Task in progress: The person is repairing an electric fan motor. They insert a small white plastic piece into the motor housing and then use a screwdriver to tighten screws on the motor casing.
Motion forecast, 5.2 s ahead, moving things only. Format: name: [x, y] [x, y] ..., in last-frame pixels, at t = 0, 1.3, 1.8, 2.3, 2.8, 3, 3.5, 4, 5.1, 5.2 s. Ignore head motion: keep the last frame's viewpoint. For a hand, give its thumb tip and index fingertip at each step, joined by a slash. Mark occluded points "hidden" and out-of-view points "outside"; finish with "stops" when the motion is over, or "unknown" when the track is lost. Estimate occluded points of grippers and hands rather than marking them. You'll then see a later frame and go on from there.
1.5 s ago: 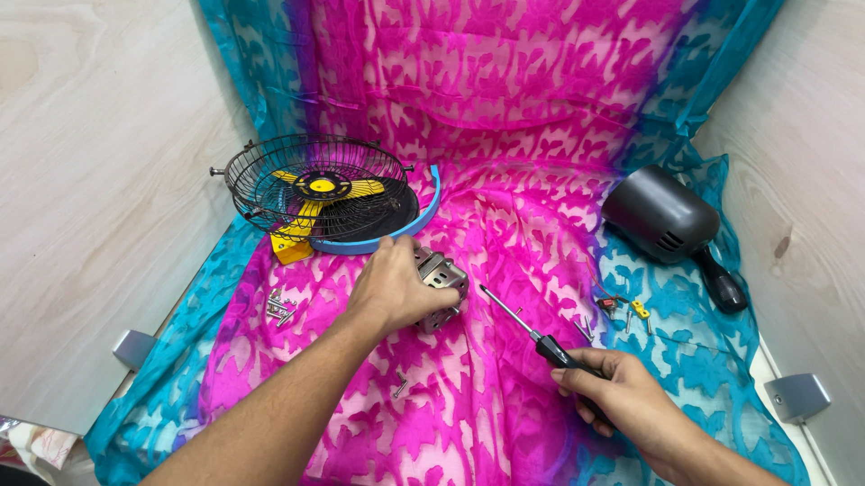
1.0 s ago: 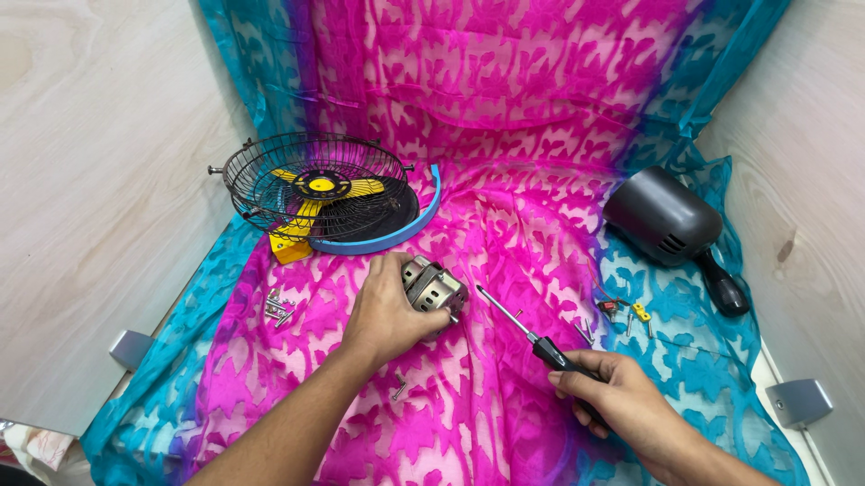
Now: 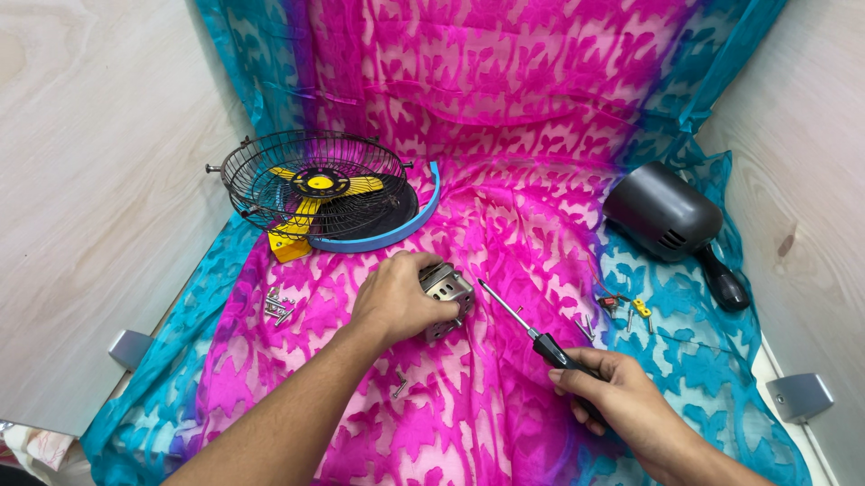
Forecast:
black-handled screwdriver: [546, 346] [532, 347] [523, 343] [524, 340] [528, 333] stops
left hand: [451, 310]/[438, 266] [470, 295]/[442, 266] stops
right hand: [552, 372]/[549, 371] [536, 378]/[531, 356] [523, 375]/[525, 359] [521, 363]/[521, 354] [544, 348]/[534, 352] [550, 346]/[541, 355] [552, 341]/[542, 346] [555, 342]/[544, 356] [555, 339]/[540, 359] [547, 341]/[541, 349]

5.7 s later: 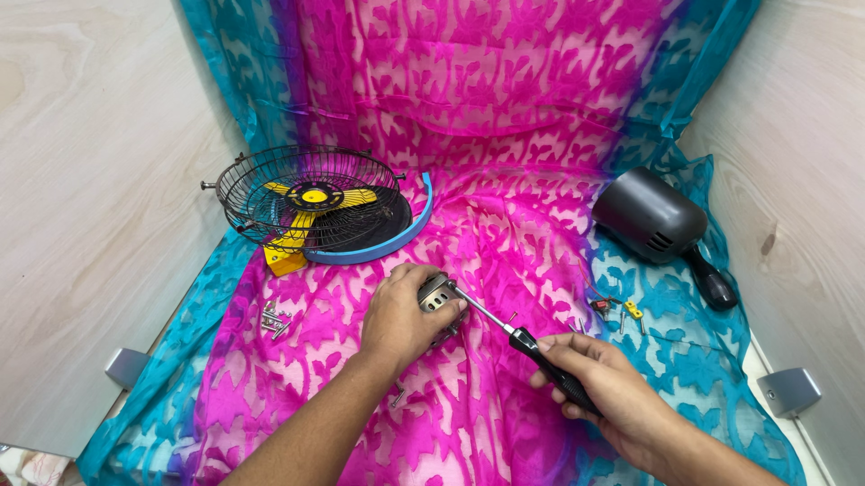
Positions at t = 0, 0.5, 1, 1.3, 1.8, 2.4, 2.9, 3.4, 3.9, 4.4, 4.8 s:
right hand: [544, 342]/[537, 358] [551, 344]/[533, 364] [549, 343]/[535, 364] [539, 364]/[542, 356] [546, 359]/[547, 359] [546, 363]/[546, 355] [545, 356]/[548, 359] [558, 338]/[546, 360] [557, 342]/[543, 365] [545, 348]/[539, 363] [536, 357]/[535, 354]

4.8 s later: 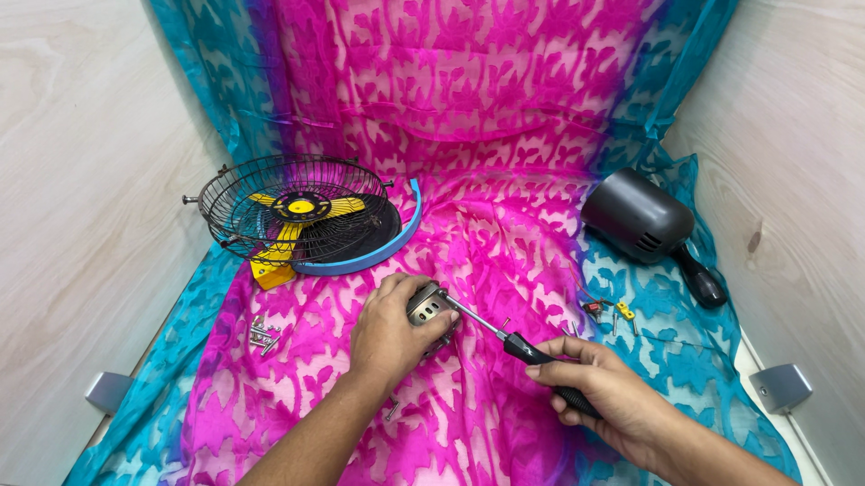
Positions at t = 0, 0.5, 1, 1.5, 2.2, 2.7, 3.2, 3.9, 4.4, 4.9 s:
right hand: [530, 365]/[529, 361] [529, 371]/[526, 359] [527, 373]/[529, 363] [530, 353]/[529, 366] [533, 371]/[531, 363] [543, 349]/[535, 362] [537, 353]/[537, 366] [533, 356]/[537, 361] [536, 367]/[537, 351] [531, 354]/[527, 361]

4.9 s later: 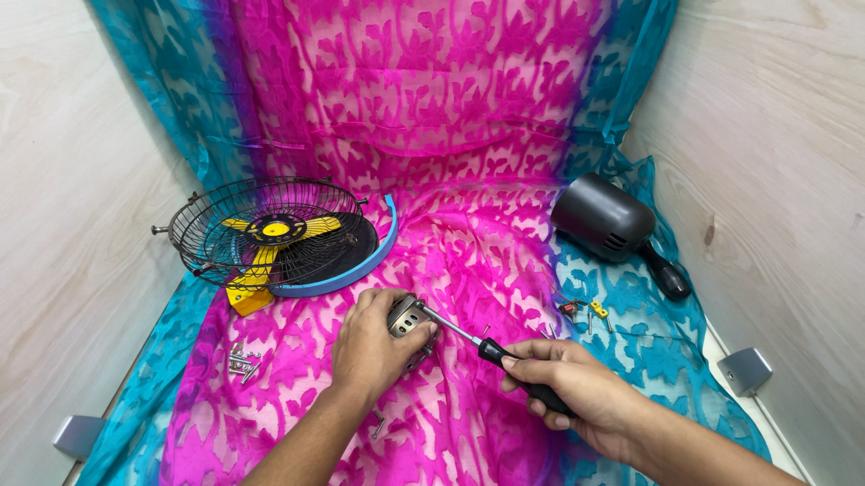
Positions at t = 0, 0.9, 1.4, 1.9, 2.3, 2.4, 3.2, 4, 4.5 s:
metal fan motor: [407, 323] [407, 324] [409, 323] [410, 330] [411, 341] [411, 343] [411, 319] [415, 326] [416, 327]
black-handled screwdriver: [491, 351] [492, 345] [490, 341] [534, 360] [547, 362] [547, 364] [531, 373] [512, 362] [503, 365]
left hand: [434, 329]/[404, 299] [427, 332]/[401, 299] [427, 327]/[399, 298] [428, 331]/[395, 280] [440, 340]/[407, 295] [436, 339]/[409, 295] [423, 344]/[386, 282] [424, 361]/[408, 295] [424, 361]/[411, 296]
right hand: [505, 361]/[503, 368] [503, 364]/[498, 364] [503, 354]/[503, 369] [545, 371]/[543, 392] [550, 383]/[553, 377] [551, 388]/[557, 377] [542, 407]/[551, 377] [521, 388]/[527, 361] [515, 392]/[515, 354]

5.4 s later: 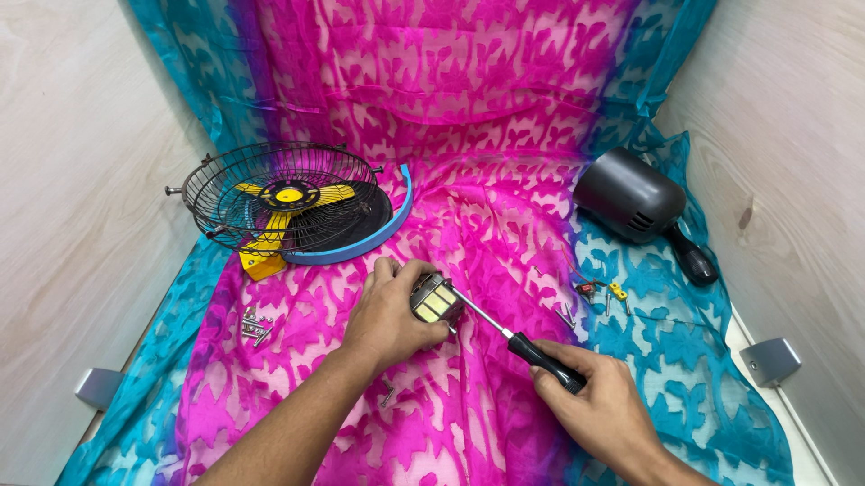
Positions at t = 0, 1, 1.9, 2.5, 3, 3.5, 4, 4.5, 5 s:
metal fan motor: [434, 302] [432, 301] [433, 303] [433, 305] [432, 303] [433, 304] [440, 310] [432, 324] [438, 288]
black-handled screwdriver: [520, 346] [520, 342] [523, 341] [522, 332] [517, 333] [520, 336] [539, 347] [576, 351] [565, 353]
left hand: [441, 335]/[428, 270] [439, 337]/[429, 272] [440, 338]/[428, 273] [434, 337]/[427, 268] [436, 327]/[427, 264] [436, 330]/[428, 266] [447, 338]/[432, 276] [469, 327]/[439, 288] [453, 298]/[417, 237]
right hand: [537, 370]/[537, 343] [534, 370]/[534, 334] [542, 350]/[537, 361] [539, 355]/[545, 327] [533, 354]/[540, 344] [537, 341]/[529, 356] [558, 355]/[552, 375] [594, 364]/[585, 379] [583, 364]/[573, 380]

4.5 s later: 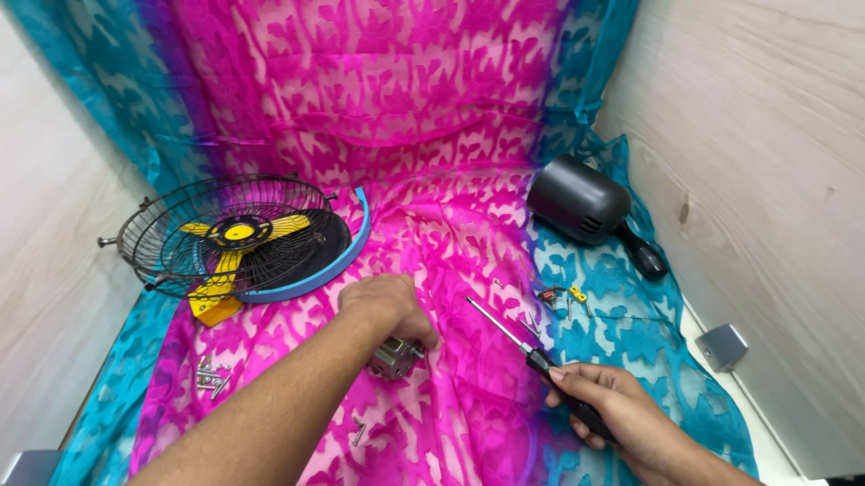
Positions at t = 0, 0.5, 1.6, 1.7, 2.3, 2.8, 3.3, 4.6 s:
metal fan motor: [395, 350] [396, 313] [391, 326] stops
black-handled screwdriver: [538, 360] [527, 364] [481, 372] [482, 370] [484, 365] [489, 358] stops
left hand: [430, 349]/[400, 311] [411, 322]/[371, 263] [412, 358]/[387, 296] [412, 358]/[387, 296] [407, 363]/[389, 299] stops
right hand: [555, 371]/[549, 387] [544, 373]/[538, 390] [481, 408]/[489, 383] [484, 408]/[495, 380] [499, 370]/[496, 372] [512, 356]/[508, 380] [514, 360]/[512, 381] [500, 376]/[507, 370]

